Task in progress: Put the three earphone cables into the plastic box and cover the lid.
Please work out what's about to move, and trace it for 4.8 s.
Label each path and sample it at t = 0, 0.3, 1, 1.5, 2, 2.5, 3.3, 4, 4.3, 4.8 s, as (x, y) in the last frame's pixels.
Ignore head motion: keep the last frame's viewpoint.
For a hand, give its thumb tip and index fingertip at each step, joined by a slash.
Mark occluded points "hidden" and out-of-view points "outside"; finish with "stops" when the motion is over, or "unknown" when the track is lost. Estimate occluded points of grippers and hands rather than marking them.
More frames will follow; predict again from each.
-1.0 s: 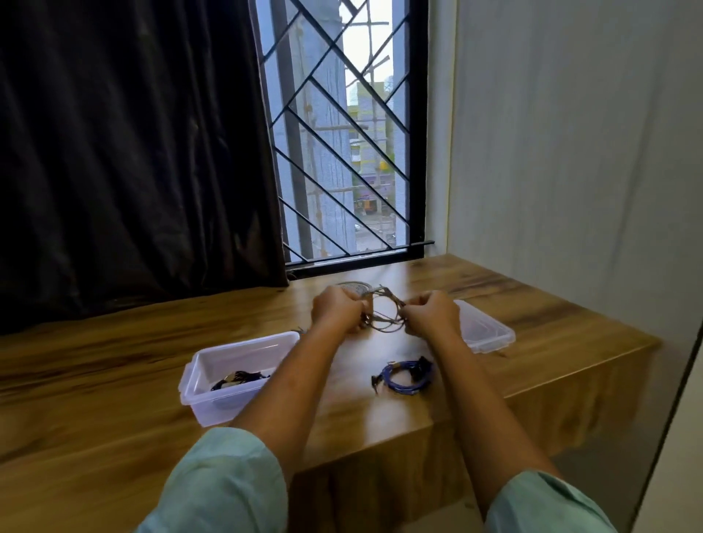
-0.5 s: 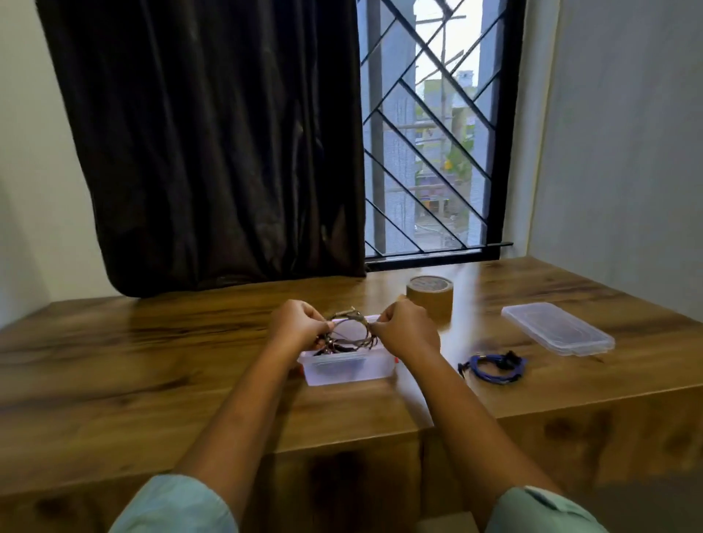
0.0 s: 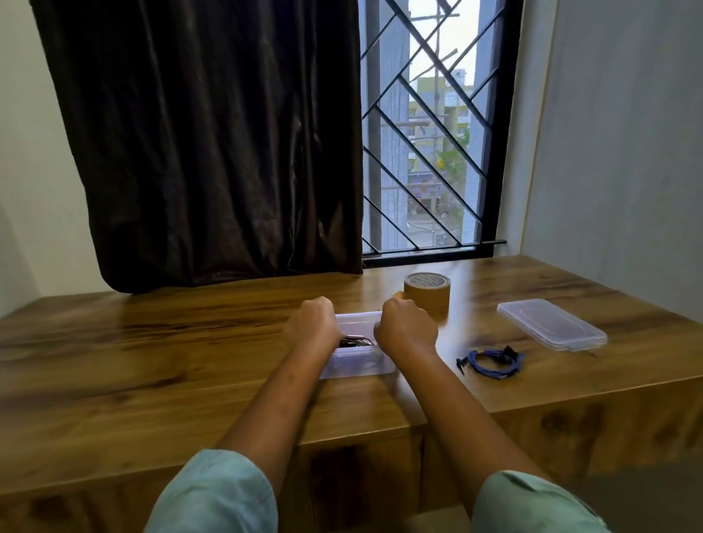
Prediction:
blue coiled earphone cable: (492, 362) (492, 362) (492, 364) (374, 304) (350, 338) (352, 340) (352, 340) hidden hidden hidden
clear plastic lid: (551, 324) (551, 324) (551, 324) (551, 324) (551, 324) (561, 323) (492, 294) (347, 330) stops
left hand: (340, 332)/(329, 323) (414, 306)/(414, 308) (462, 353)/(457, 352) (356, 292)/(354, 296) (337, 335)/(326, 332) (445, 307)/(445, 311) (452, 276)/(457, 291) (309, 318)/(304, 325) (307, 323)/(303, 326) (301, 326)/(301, 329)
right hand: (387, 320)/(388, 313) (453, 315)/(454, 318) (503, 353)/(511, 357) (389, 300)/(389, 303) (371, 331)/(380, 317) (502, 320)/(511, 308) (499, 314)/(521, 297) (372, 356)/(369, 306) (365, 342)/(375, 295) (380, 313)/(386, 296)

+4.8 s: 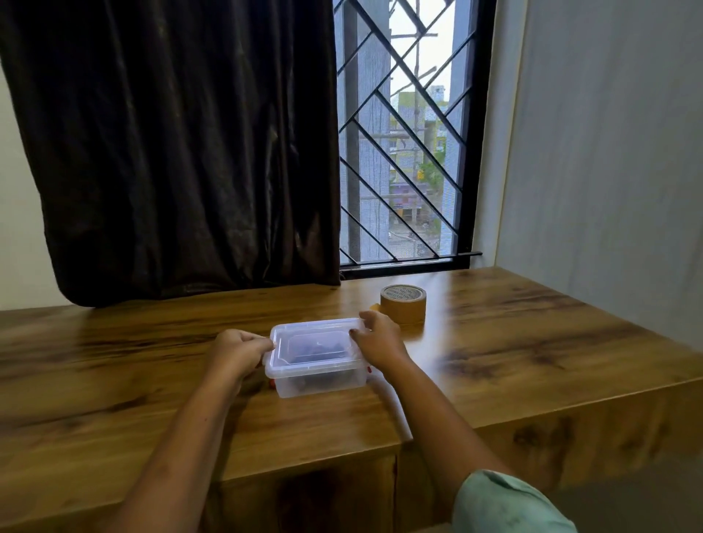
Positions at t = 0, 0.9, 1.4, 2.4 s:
clear plastic lid: (317, 344) (319, 345) (319, 343) (299, 287)
clear plastic box: (320, 366) (320, 366) (320, 366) (299, 294)
left hand: (271, 342)/(272, 345) (273, 345)/(267, 353) (269, 340)/(267, 352) (280, 294)/(267, 289)
right hand: (353, 327)/(360, 309) (347, 331)/(369, 332) (355, 326)/(370, 329) (330, 282)/(333, 278)

